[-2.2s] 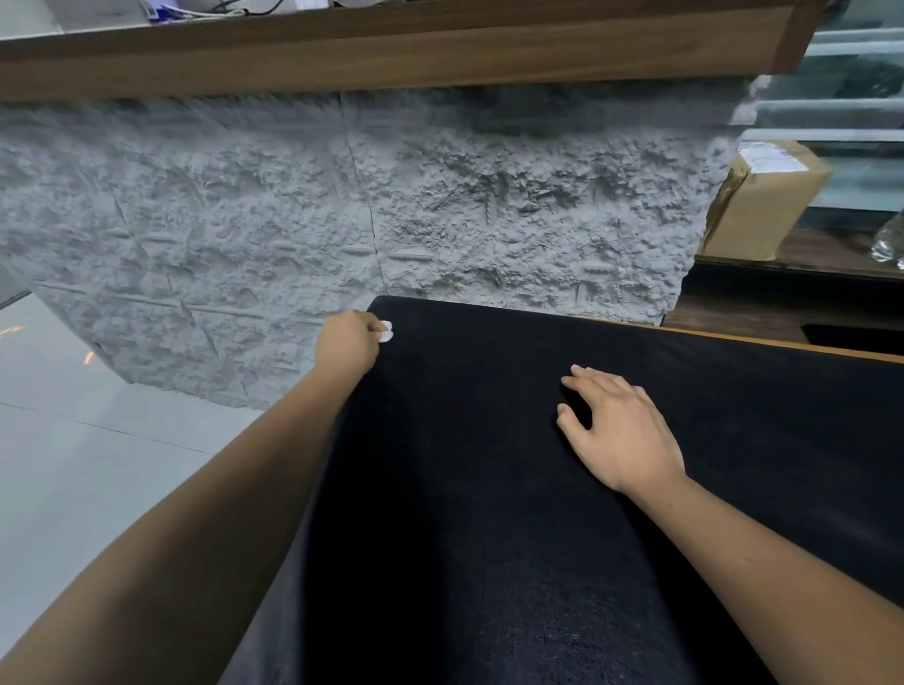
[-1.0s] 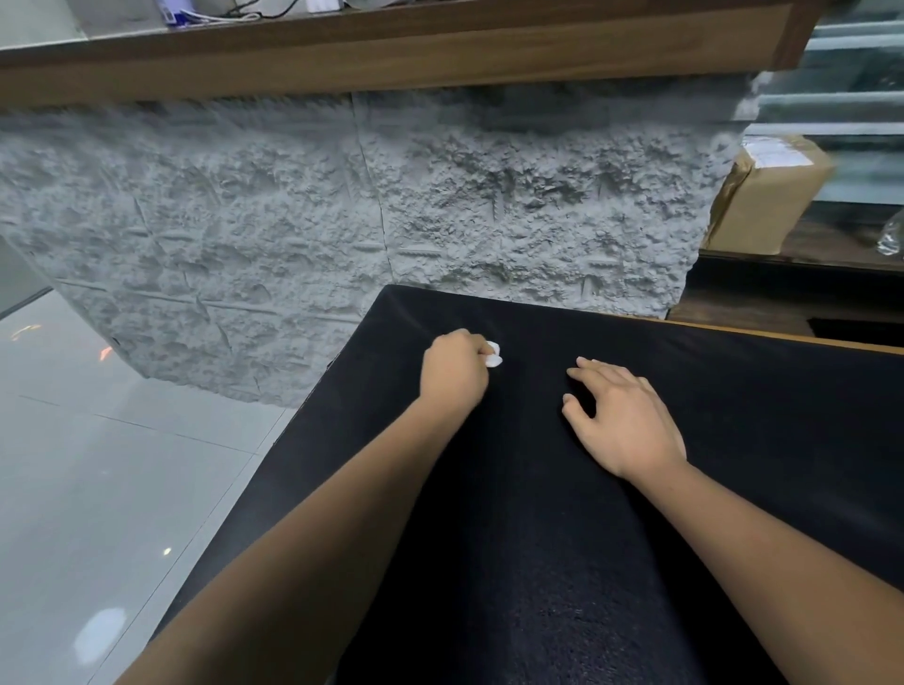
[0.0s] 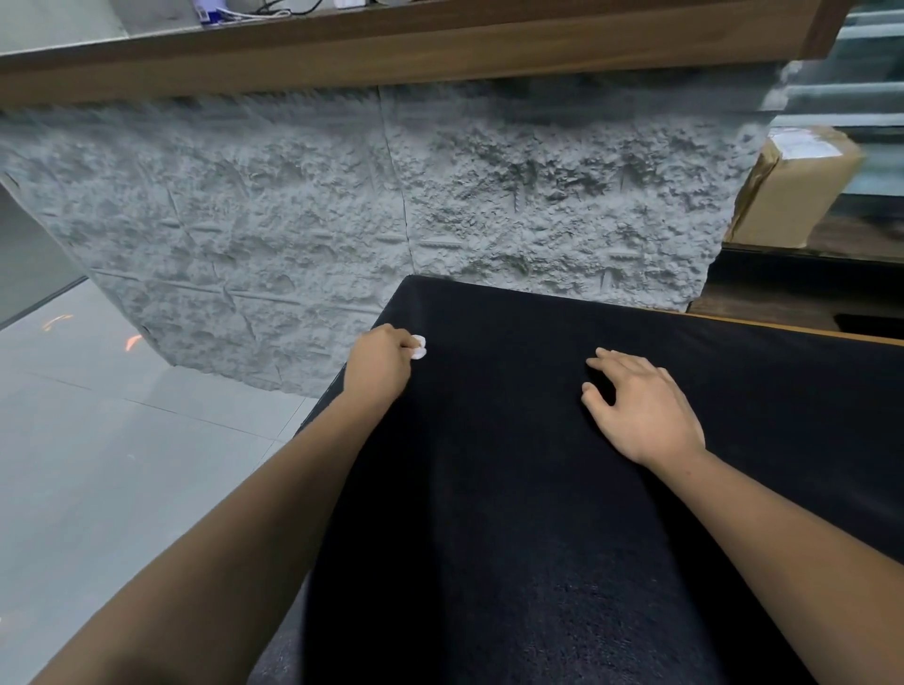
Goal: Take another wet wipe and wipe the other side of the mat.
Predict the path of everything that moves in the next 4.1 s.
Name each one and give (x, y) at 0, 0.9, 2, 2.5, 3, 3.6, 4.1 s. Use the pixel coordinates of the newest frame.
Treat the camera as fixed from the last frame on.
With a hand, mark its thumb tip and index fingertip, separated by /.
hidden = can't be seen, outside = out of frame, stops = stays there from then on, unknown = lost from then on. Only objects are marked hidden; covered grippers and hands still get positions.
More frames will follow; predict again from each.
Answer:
crumpled white wet wipe: (418, 346) (401, 353) (447, 377) (364, 369) (380, 380) (487, 414) (403, 404)
left hand: (399, 352)/(416, 355) (382, 357)/(398, 360) (434, 381)/(448, 385) (359, 374)/(364, 372) (369, 385)/(380, 385) (473, 414)/(489, 420) (394, 408)/(405, 406)

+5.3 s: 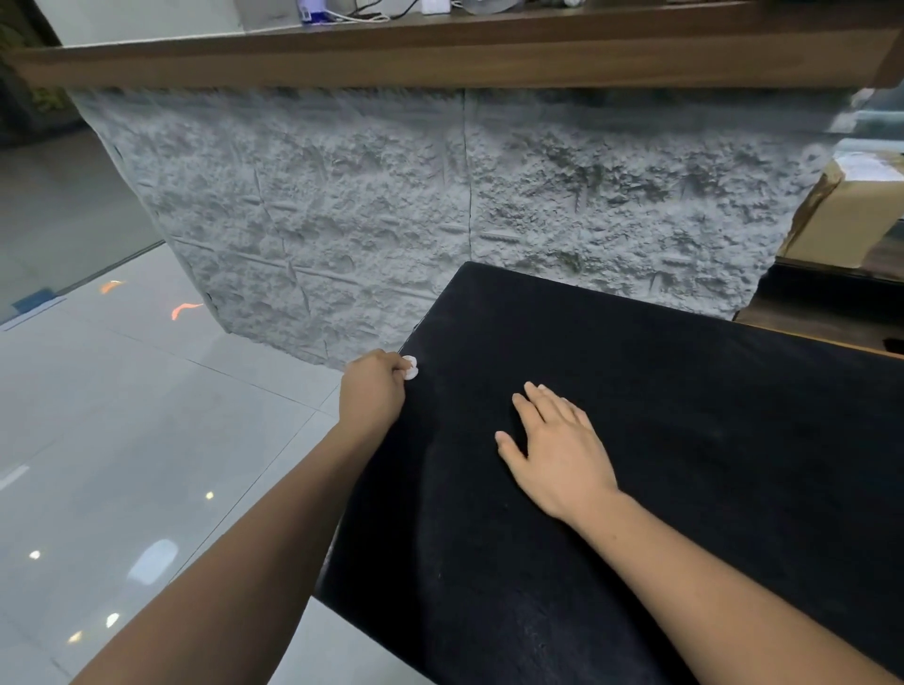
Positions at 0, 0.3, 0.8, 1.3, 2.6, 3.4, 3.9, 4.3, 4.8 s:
crumpled white wet wipe: (410, 367) (410, 369) (462, 399) (479, 417) (419, 413) (430, 424) (354, 418) (364, 434) (428, 456)
left hand: (397, 370)/(409, 370) (395, 375)/(412, 376) (443, 403)/(463, 404) (463, 415)/(480, 421) (401, 419)/(420, 419) (409, 430)/(427, 432) (343, 426)/(354, 421) (354, 444)/(368, 437) (412, 463)/(431, 462)

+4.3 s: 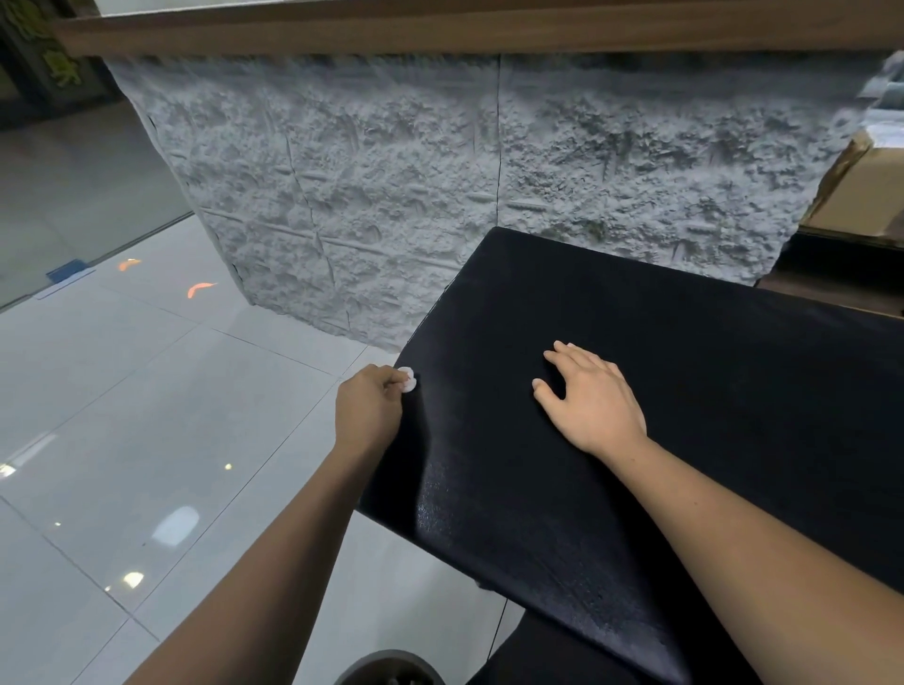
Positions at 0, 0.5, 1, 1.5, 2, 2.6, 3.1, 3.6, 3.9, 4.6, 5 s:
crumpled white wet wipe: (405, 380) (467, 397) (503, 413) (409, 396) (378, 403) (452, 426) (474, 446) (376, 427) (371, 441) (493, 479) (559, 500)
left hand: (396, 388)/(409, 382) (453, 402)/(470, 402) (484, 414)/(503, 416) (401, 399)/(411, 400) (374, 410)/(381, 404) (446, 430)/(455, 429) (457, 448)/(473, 447) (373, 432)/(382, 432) (368, 449)/(378, 443) (480, 482)/(498, 473) (535, 500)/(558, 497)

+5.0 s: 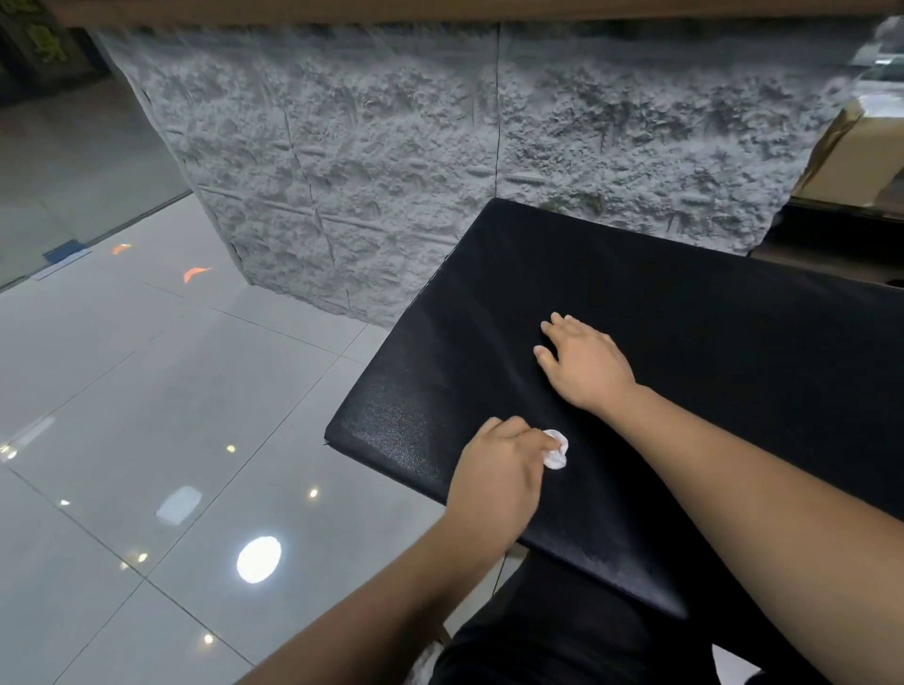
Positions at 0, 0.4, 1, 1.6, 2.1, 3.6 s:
crumpled white wet wipe: (555, 449) (449, 434) (340, 428) (383, 452) (492, 497) (743, 527)
left hand: (533, 449)/(554, 446) (446, 437)/(450, 433) (333, 435)/(345, 431) (379, 460)/(386, 455) (479, 504)/(489, 496) (719, 525)/(747, 524)
right hand: (541, 346)/(547, 323) (497, 430)/(483, 402) (471, 432)/(466, 395) (491, 416)/(472, 396) (572, 409)/(553, 388) (730, 426)/(698, 406)

